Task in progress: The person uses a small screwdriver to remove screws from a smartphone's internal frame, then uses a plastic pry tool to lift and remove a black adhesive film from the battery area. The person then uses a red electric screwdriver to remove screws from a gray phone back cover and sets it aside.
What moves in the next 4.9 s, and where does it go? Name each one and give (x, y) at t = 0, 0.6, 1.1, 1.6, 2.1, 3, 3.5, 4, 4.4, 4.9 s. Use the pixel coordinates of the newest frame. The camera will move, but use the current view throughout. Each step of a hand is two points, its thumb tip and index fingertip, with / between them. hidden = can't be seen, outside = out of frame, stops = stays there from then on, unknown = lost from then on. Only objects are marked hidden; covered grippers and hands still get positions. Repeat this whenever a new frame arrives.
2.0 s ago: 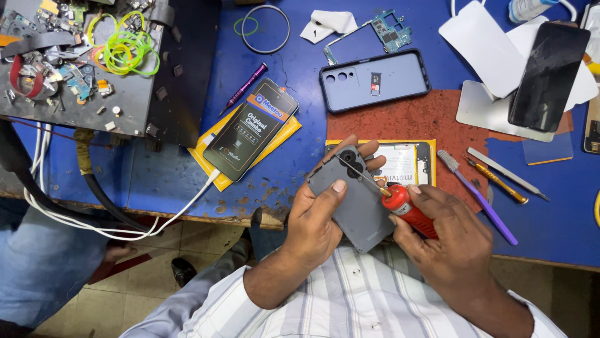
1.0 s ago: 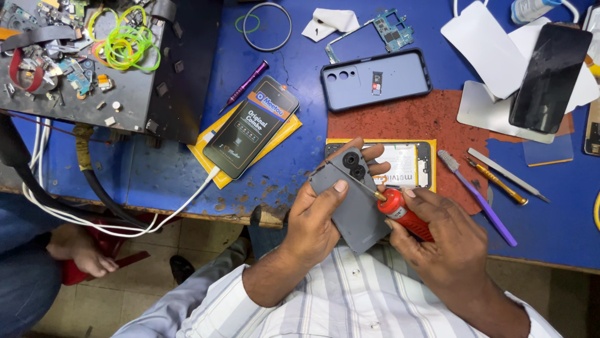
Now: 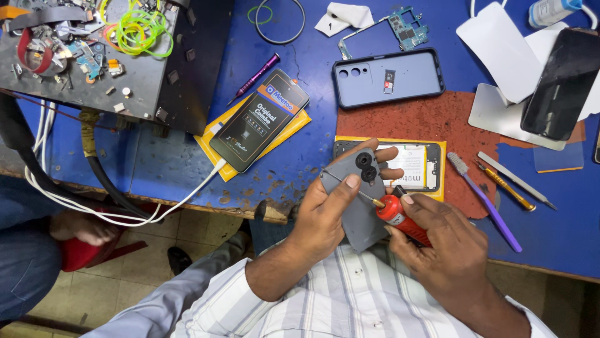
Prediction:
gray phone back cover: (357, 200) (358, 202) (342, 194) (336, 206) (339, 208) (335, 207) (334, 207) (331, 203) (310, 173) (305, 141)
red electric screwdriver: (402, 220) (398, 224) (461, 186) (461, 180) (461, 183) (452, 193) (449, 197) (444, 204) (443, 221) (386, 210)
left hand: (356, 176)/(375, 142) (357, 177)/(377, 145) (341, 165)/(351, 136) (344, 174)/(356, 160) (347, 178)/(361, 162) (343, 177)/(356, 160) (341, 175)/(355, 158) (337, 168)/(347, 152) (301, 135)/(308, 111) (321, 158)/(320, 103)
right hand: (390, 229)/(409, 199) (388, 233)/(403, 203) (438, 193)/(464, 166) (452, 187)/(463, 167) (450, 190)/(463, 169) (447, 198)/(455, 179) (445, 205)/(454, 185) (442, 204)/(446, 189) (430, 235)/(434, 200) (388, 214)/(386, 180)

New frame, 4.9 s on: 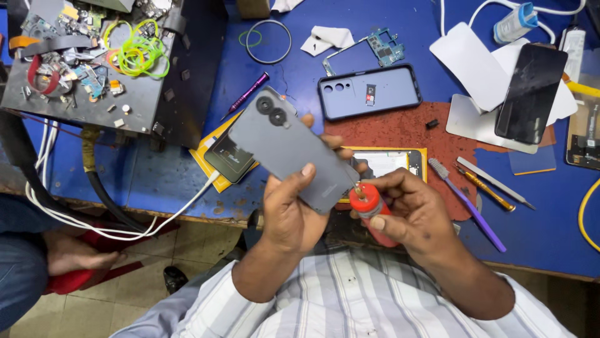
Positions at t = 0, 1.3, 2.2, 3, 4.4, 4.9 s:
gray phone back cover: (292, 150) (255, 151) (253, 150) (263, 152) (340, 184) (341, 186)
red electric screwdriver: (373, 214) (403, 204) (384, 221) (388, 224) (398, 197) (398, 197)
left hand: (307, 165)/(306, 116) (297, 190)/(258, 111) (277, 160)/(258, 117) (225, 173)/(277, 127) (330, 194)/(329, 147) (331, 199)/(337, 154)
right hand: (375, 218)/(372, 187) (392, 215)/(402, 186) (377, 232)/(384, 203) (374, 234)/(386, 205) (390, 209)/(399, 182) (390, 210)/(399, 183)

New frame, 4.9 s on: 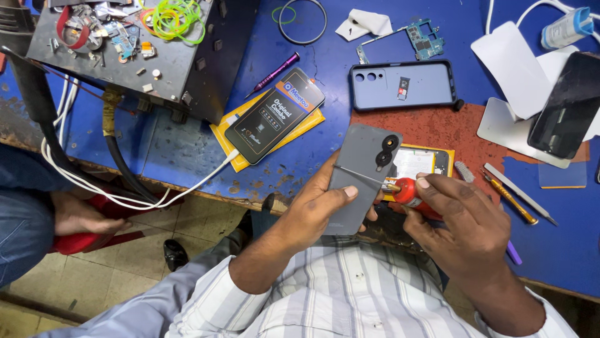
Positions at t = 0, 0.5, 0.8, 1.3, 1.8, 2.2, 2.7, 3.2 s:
gray phone back cover: (360, 179) (324, 162) (329, 158) (467, 132) (379, 70) (400, 69) (345, 180) (388, 193)
red electric screwdriver: (419, 197) (514, 175) (542, 174) (547, 188) stops
left hand: (350, 191)/(360, 146) (328, 180)/(321, 134) (318, 155)/(331, 149) (411, 182)/(396, 147) (456, 243)/(502, 164) (386, 170)/(392, 118) (257, 65)/(261, 65) (307, 131)/(314, 97)
right hand: (409, 209)/(423, 183) (480, 183)/(513, 157) (518, 179)/(548, 149) (440, 166)/(423, 129) (419, 159)/(358, 133) (435, 140)/(375, 129) (364, 198)/(362, 185) (405, 216)/(405, 200)

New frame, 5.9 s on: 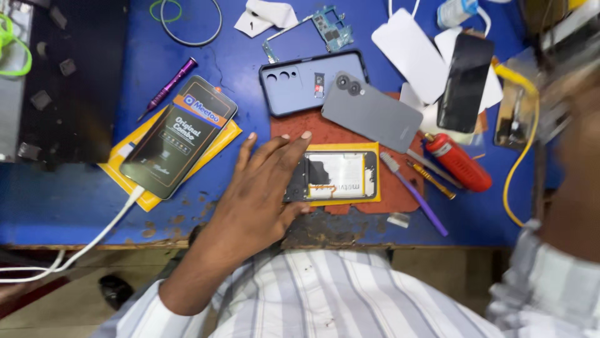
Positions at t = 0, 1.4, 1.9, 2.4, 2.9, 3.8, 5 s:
black glue tube with yellow label: hidden (361, 191) (366, 156) (330, 153) (323, 156) (332, 152) (372, 152)
left hand: (310, 209)/(303, 136) (280, 215)/(276, 222) (265, 185)/(264, 189) (316, 218)/(305, 212) (315, 217)/(305, 211) (312, 214)/(303, 212) (308, 217)/(299, 213)
right hand: (474, 135)/(521, 91) (355, 202)/(362, 178) (358, 170)/(366, 147) (323, 161)/(330, 142) (317, 163)/(326, 146) (325, 155)/(335, 141) (364, 151)/(376, 141)

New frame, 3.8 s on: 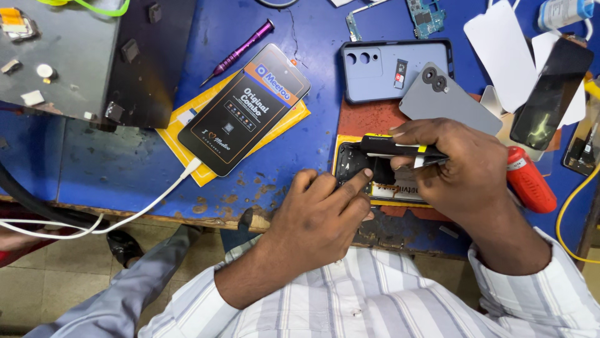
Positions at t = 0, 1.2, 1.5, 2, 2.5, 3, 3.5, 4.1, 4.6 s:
black glue tube with yellow label: (403, 150) (444, 157) (457, 161) (482, 166) (489, 178) (485, 191) (484, 206) (479, 220) (465, 219)
left hand: (366, 212)/(356, 208) (359, 214)/(351, 208) (356, 213)/(348, 204) (350, 207)/(348, 197) (352, 205)/(348, 195) (352, 205)/(348, 192) (353, 204)/(348, 192) (347, 204)/(349, 191) (353, 203)/(350, 191)
right hand: (392, 152)/(412, 140) (433, 154)/(453, 146) (453, 159)/(468, 149) (468, 165)/(494, 157) (485, 173)/(503, 168) (474, 187)/(498, 182) (477, 201)/(502, 201) (474, 218)/(495, 217) (461, 217)/(479, 215)

